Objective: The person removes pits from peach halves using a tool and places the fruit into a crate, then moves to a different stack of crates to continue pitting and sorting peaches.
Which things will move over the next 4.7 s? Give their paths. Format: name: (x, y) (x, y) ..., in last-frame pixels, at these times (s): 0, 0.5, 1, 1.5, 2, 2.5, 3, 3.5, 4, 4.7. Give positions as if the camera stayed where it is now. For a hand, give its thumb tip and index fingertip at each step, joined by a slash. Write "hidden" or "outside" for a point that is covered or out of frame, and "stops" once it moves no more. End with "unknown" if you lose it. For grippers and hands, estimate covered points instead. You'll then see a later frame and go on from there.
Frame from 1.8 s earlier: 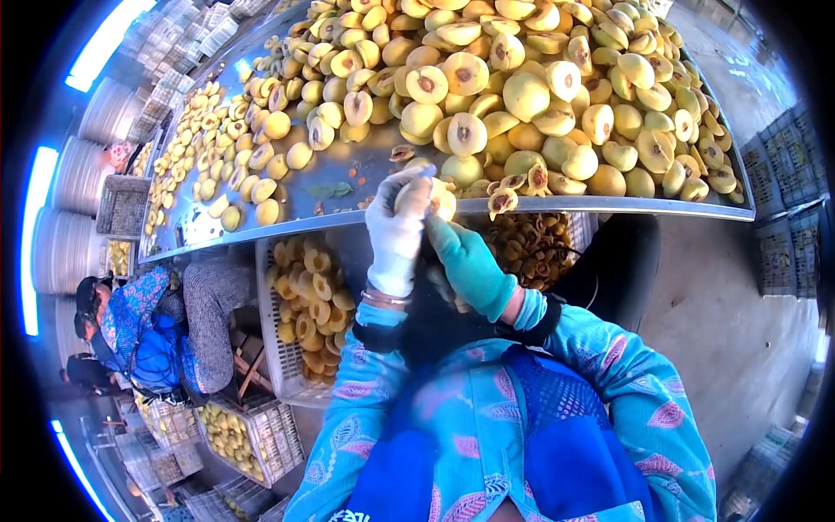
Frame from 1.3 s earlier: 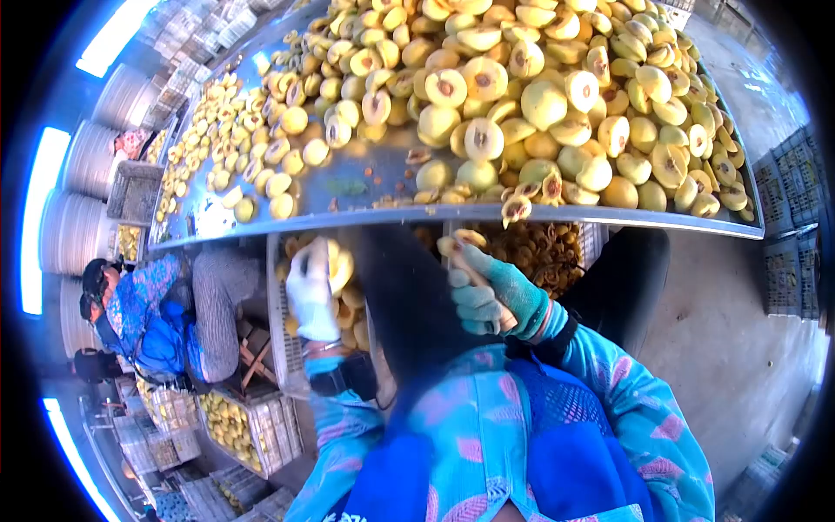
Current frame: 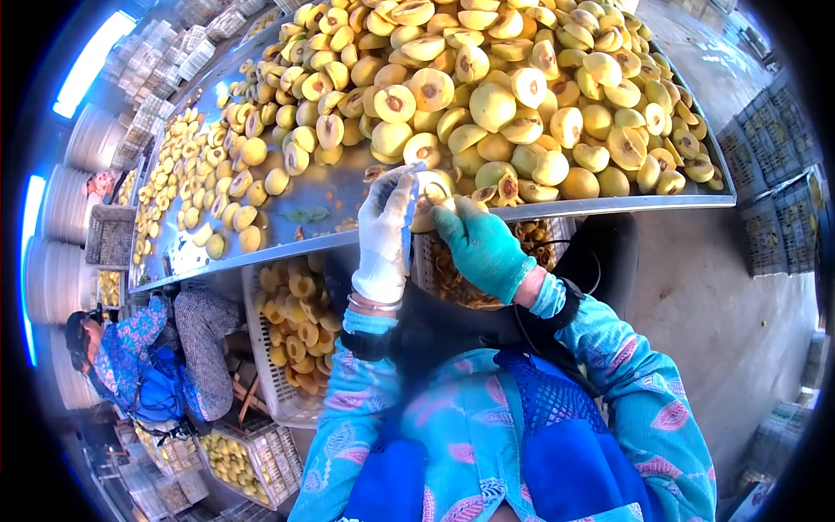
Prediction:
wooden-handled pitting tool: (447, 209) (444, 223) (457, 287) (460, 305) (422, 185) (431, 234) (438, 283) (441, 298) (470, 186) (429, 215)
yellow peach half: (429, 198) (437, 198) (440, 218) hidden hidden hidden hidden hidden hidden hidden
yellow peach half: (394, 103) (394, 103) (394, 103) (394, 103) (393, 161) (419, 210) (436, 226) (320, 291) hidden hidden
yellow peach half: (421, 150) (421, 150) (421, 150) (421, 150) (421, 150) (421, 150) (421, 150) (421, 150) (434, 153) (403, 203)
left hand: (412, 177)/(415, 165) (430, 188)/(426, 177) (445, 198)/(449, 196) (299, 239)/(281, 232) (397, 154)/(387, 134) (395, 187)/(408, 179) (419, 199)/(429, 196) (308, 265)/(311, 262) (437, 155)/(427, 132) (373, 181)/(401, 170)
right hand: (438, 211)/(451, 215) (439, 223)/(431, 247) (443, 223)/(435, 261) (441, 264)/(437, 296) (412, 190)/(430, 196) (422, 232)/(424, 242) (433, 241)/(426, 281) (431, 261)/(431, 295) (468, 184)/(458, 202) (421, 224)/(439, 222)

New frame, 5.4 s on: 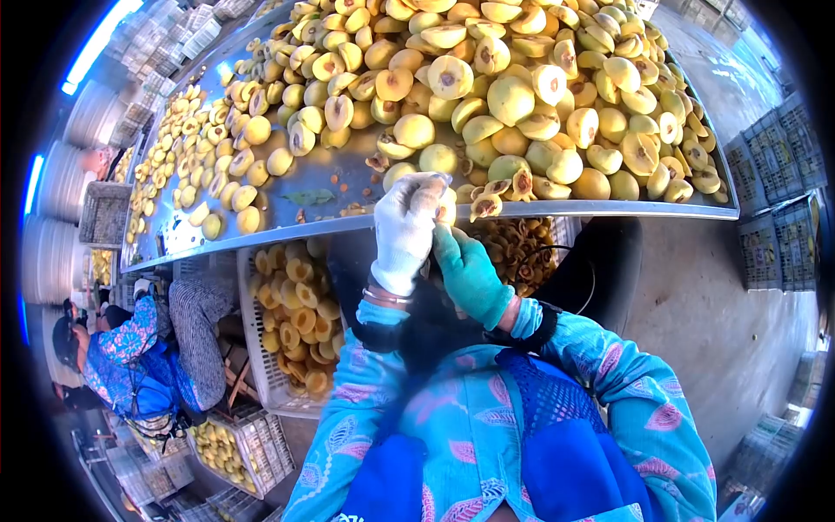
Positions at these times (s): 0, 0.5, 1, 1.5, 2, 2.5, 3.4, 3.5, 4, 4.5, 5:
wooden-handled pitting tool: (441, 235) (422, 280) (393, 316) (466, 274) (420, 188) (443, 222) (477, 278) (487, 270) (426, 206) (434, 268) (431, 284)
yellow peach half: (442, 206) (395, 228) (352, 259) hidden hidden hidden hidden hidden hidden hidden hidden
yellow peach half: hidden hidden hidden hidden (411, 165) (454, 176) hidden hidden hidden hidden hidden
yellow peach half: (399, 176) (399, 176) (399, 176) (399, 176) (399, 176) (399, 176) (399, 176) (401, 178) (411, 187) (418, 209) (419, 227)
left hand: (438, 179)/(445, 177) (373, 207)/(384, 204) (328, 242)/(357, 233) (410, 147)/(391, 128) (382, 147)/(395, 140) (431, 166)/(433, 153) (406, 172)/(383, 160) (406, 169)/(385, 155) (374, 162)/(410, 155) (385, 181)/(415, 180) (384, 197)/(413, 194)
right hand: (437, 224)/(427, 251) (407, 229)/(403, 270) (376, 279)/(383, 321) (450, 233)/(446, 265) (414, 191)/(429, 198) (429, 189)/(424, 202) (469, 245)/(454, 272) (481, 232)/(463, 261) (416, 208)/(434, 212) (420, 221)/(413, 266) (418, 244)/(405, 285)

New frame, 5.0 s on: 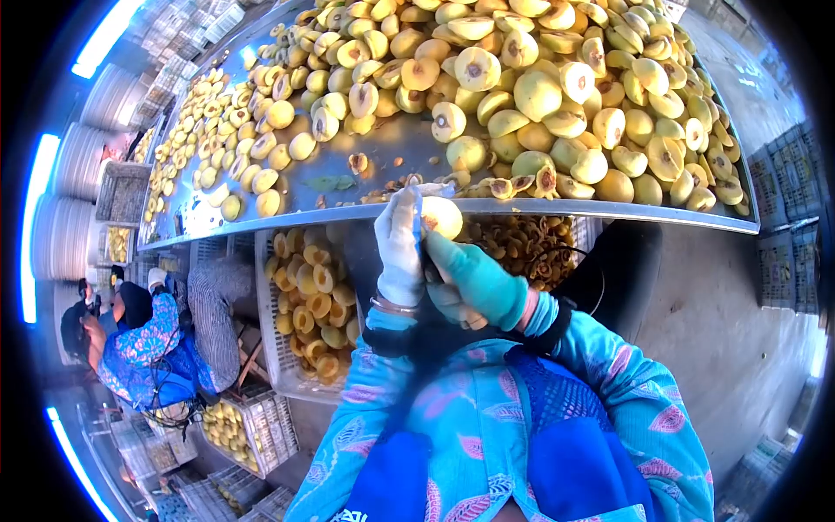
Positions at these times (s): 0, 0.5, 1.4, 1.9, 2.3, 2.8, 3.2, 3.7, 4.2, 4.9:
wooden-handled pitting tool: (449, 277) (489, 266) (464, 200) (508, 271) (506, 287) (501, 192) (492, 193) (493, 210) (492, 220) (503, 267)
yellow peach half: (447, 121) (447, 121) (460, 181) (491, 214) hidden hidden hidden hidden hidden hidden
greenish-yellow peach half: (466, 154) (466, 154) (466, 154) (466, 154) (466, 154) (463, 168) (479, 173) (475, 186) (490, 198) (501, 200)
left hand: (406, 186)/(435, 185) (447, 114)/(420, 95) (438, 159)/(436, 143) (472, 171)/(497, 178) (395, 182)/(366, 171) (441, 136)/(470, 138) (459, 153)/(469, 140) (464, 168)/(465, 150) (481, 173)/(482, 164) (501, 170)/(505, 174)
right hand: (438, 236)/(422, 276) (483, 223)/(469, 256) (460, 204)/(453, 207) (498, 220)/(490, 261) (500, 246)/(492, 270) (497, 195)/(503, 204) (482, 191)/(489, 198) (488, 218)/(495, 225) (484, 218)/(484, 232) (505, 211)/(490, 254)

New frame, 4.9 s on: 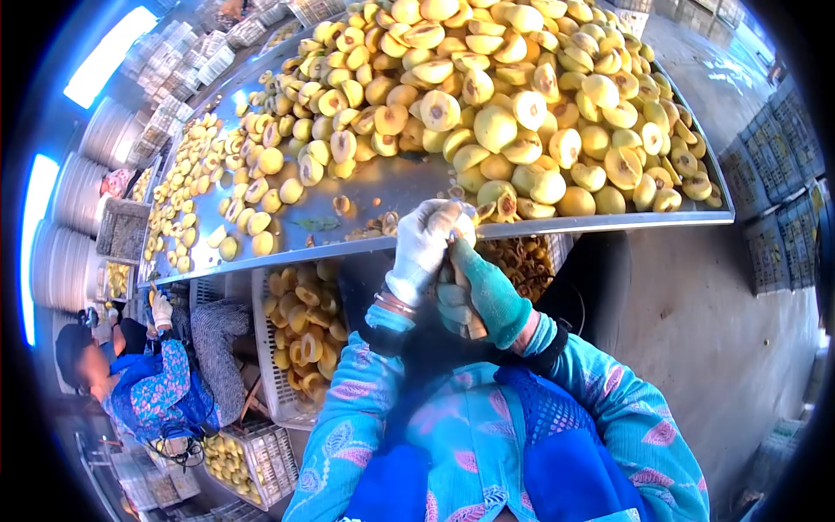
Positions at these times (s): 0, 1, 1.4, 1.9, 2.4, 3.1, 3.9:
wooden-handled pitting tool: (463, 284) (469, 293) (405, 46) hidden hidden hidden (543, 199)
left hand: (456, 200)/(462, 204) (299, 251)/(286, 248) (270, 142)/(254, 141) (299, 140)/(292, 136) (320, 155)/(319, 148) (411, 182)/(418, 163) (516, 222)/(508, 199)
right hand: (461, 235)/(450, 274) (451, 260)/(453, 282) (391, 57)/(404, 54) (324, 54)/(331, 49) (339, 100)/(352, 98) (424, 175)/(432, 169) (532, 210)/(542, 198)

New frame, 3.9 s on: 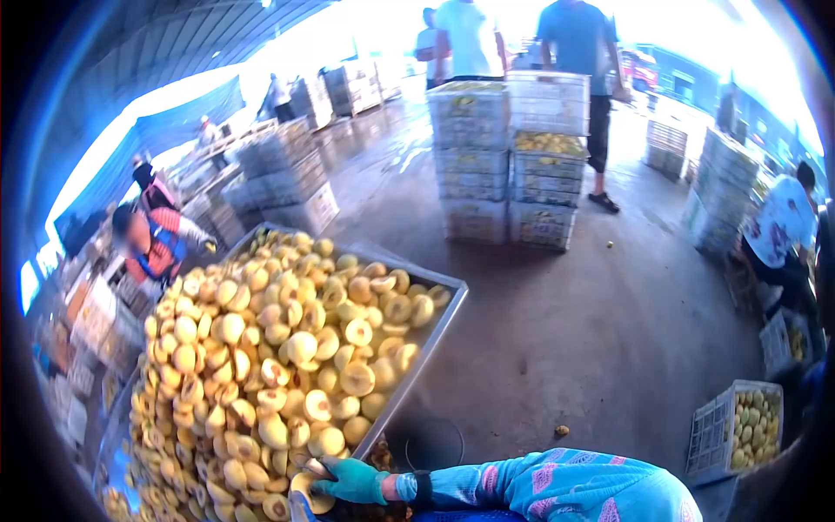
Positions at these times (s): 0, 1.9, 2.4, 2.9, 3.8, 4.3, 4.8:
wooden-handled pitting tool: (317, 468) hidden hidden (599, 278) (610, 132) (636, 128) (609, 140)
white slotted plastic crate: (548, 104) (548, 104) (548, 104) (548, 104) (548, 105) (543, 109) (543, 67)

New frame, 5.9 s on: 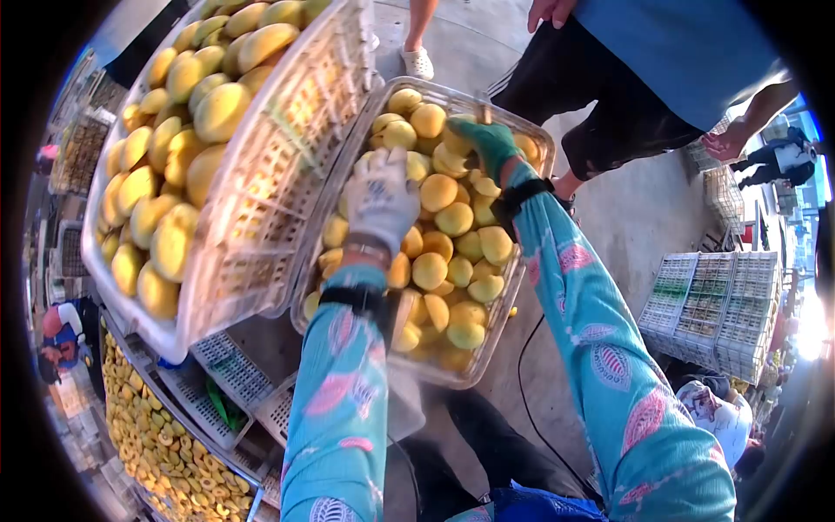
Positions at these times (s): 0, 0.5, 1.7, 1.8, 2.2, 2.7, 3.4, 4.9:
wooden-handled pitting tool: hidden hidden (411, 277) (418, 266) (430, 225) (401, 233) (382, 194) hidden
handful of peach halves: hidden (430, 176) (325, 421) (324, 421) (319, 420) (319, 420) hidden hidden
orange-yellow peach halves: hidden hidden (334, 280) (334, 280) (361, 287) (393, 296) (285, 409) hidden
left hand: (409, 178)/(400, 153) (416, 194)/(412, 166) (312, 384)/(284, 365) (335, 329)/(335, 294) (342, 288)/(348, 249) (392, 298)/(367, 266) (325, 339)/(309, 314) (402, 151)/(397, 113)
right hand: (450, 119)/(454, 127) (454, 129)/(456, 129) (401, 298)/(410, 271) (421, 281)/(421, 249) (403, 252)/(420, 222) (387, 261)/(395, 232) (387, 214)/(386, 187) (417, 130)/(431, 109)

